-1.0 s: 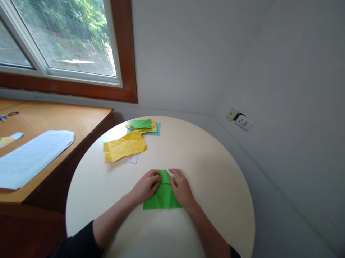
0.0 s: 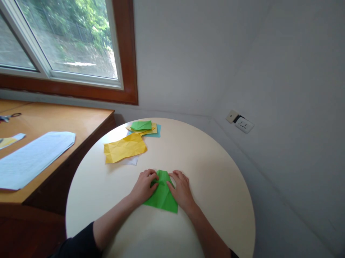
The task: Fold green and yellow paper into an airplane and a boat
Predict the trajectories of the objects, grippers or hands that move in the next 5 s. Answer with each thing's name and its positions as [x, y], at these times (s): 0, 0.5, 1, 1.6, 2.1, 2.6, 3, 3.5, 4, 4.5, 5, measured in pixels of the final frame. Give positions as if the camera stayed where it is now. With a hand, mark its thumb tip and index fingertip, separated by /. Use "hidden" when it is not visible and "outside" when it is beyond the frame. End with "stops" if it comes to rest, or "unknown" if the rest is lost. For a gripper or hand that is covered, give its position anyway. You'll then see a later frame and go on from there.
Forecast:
right hand: [169, 182]/[167, 175] [169, 182]/[165, 175] [166, 185]/[161, 182] [165, 185]/[162, 180] [166, 185]/[164, 184] [166, 186]/[163, 184] [165, 186]/[162, 183] [165, 184]/[163, 183] [165, 185]/[163, 184] [166, 182]/[163, 184] [166, 181]/[161, 178]

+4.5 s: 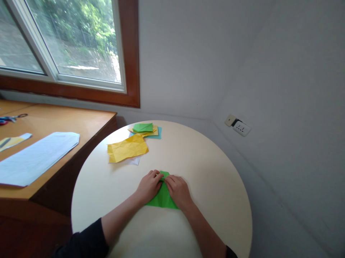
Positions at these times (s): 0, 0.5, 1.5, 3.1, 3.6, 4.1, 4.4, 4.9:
green origami paper: [163, 192] [163, 194] [160, 187] [154, 176] [153, 175] [154, 174] [157, 170] [161, 166]
right hand: [167, 181]/[164, 183] [166, 180]/[162, 177] [170, 178]/[167, 173] [165, 182]/[166, 172] [166, 180]/[167, 173] [167, 179]/[167, 176] [169, 177]/[169, 174] [172, 173]/[172, 172]

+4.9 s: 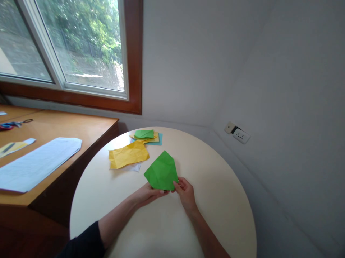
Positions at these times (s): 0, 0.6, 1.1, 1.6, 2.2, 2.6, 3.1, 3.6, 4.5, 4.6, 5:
green origami paper: [162, 173] [162, 172] [167, 179] [164, 196] [166, 196] [165, 198] [165, 199] [163, 200] [164, 192] stops
left hand: [164, 193]/[168, 183] [163, 187]/[165, 178] [163, 182]/[162, 178] [162, 187]/[161, 181] [161, 185]/[163, 182] [153, 185]/[161, 183] [164, 189]/[163, 188] [162, 188]/[162, 176] [160, 184]/[159, 170] [160, 184]/[159, 170] [160, 185]/[160, 172]
right hand: [173, 181]/[173, 179] [172, 181]/[173, 180] [172, 182]/[172, 179] [178, 178]/[176, 174] [173, 182]/[174, 178] [172, 183]/[171, 181] [172, 186]/[169, 185] [167, 190]/[165, 185] [168, 187]/[174, 174] [168, 187]/[172, 176] [168, 187]/[168, 184]

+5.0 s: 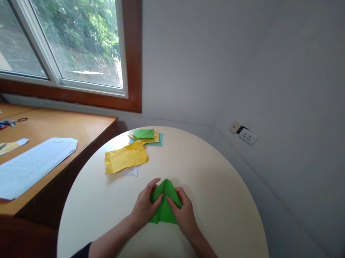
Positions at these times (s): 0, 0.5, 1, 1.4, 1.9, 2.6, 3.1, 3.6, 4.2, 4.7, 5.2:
green origami paper: [165, 202] [167, 198] [166, 200] [166, 193] [162, 186] [161, 185] [162, 187] [163, 187] [165, 194] [167, 198] [170, 195]
left hand: [159, 194]/[159, 180] [165, 198]/[164, 200] [165, 199]/[166, 205] [161, 190]/[164, 192] [155, 179]/[158, 181] [152, 179]/[156, 178] [154, 179]/[158, 181] [153, 182]/[149, 175] [152, 187]/[154, 189] [154, 190]/[155, 193] [163, 190]/[162, 193]
right hand: [168, 197]/[169, 193] [172, 200]/[170, 201] [170, 203]/[164, 199] [168, 204]/[161, 190] [161, 217]/[152, 210] [164, 201]/[164, 193] [175, 192]/[173, 190] [180, 189]/[180, 179] [171, 199]/[174, 186] [170, 200]/[171, 193] [176, 190]/[173, 188]

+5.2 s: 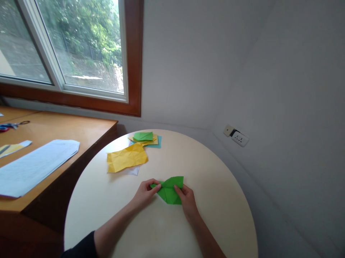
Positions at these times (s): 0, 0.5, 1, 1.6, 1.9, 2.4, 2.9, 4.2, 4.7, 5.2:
left hand: [162, 185]/[161, 188] [160, 182]/[157, 192] [162, 184]/[157, 189] [161, 185]/[155, 189] [163, 185]/[160, 186] [159, 181]/[161, 184] [158, 181]/[158, 185] [157, 181]/[155, 179] [157, 180]/[155, 178] [160, 181]/[157, 180]
right hand: [174, 185]/[171, 184] [174, 185]/[171, 184] [174, 184]/[175, 189] [174, 185]/[178, 190] [178, 182]/[180, 188] [176, 184]/[176, 181] [177, 183]/[177, 188] [176, 184]/[173, 184] [175, 184]/[177, 189] [173, 186]/[176, 183]

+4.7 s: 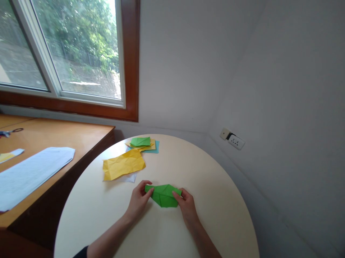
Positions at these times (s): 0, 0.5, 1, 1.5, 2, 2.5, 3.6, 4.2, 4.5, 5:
left hand: [155, 187]/[152, 185] [157, 188]/[154, 187] [155, 189]/[154, 179] [153, 189]/[155, 181] [153, 188]/[152, 191] [151, 189]/[153, 190] [159, 195]/[158, 182] [160, 195]/[160, 189] [159, 193]/[159, 190] [158, 192]/[159, 191]
right hand: [172, 191]/[175, 196] [171, 194]/[174, 190] [171, 194]/[175, 187] [173, 193]/[173, 188] stops

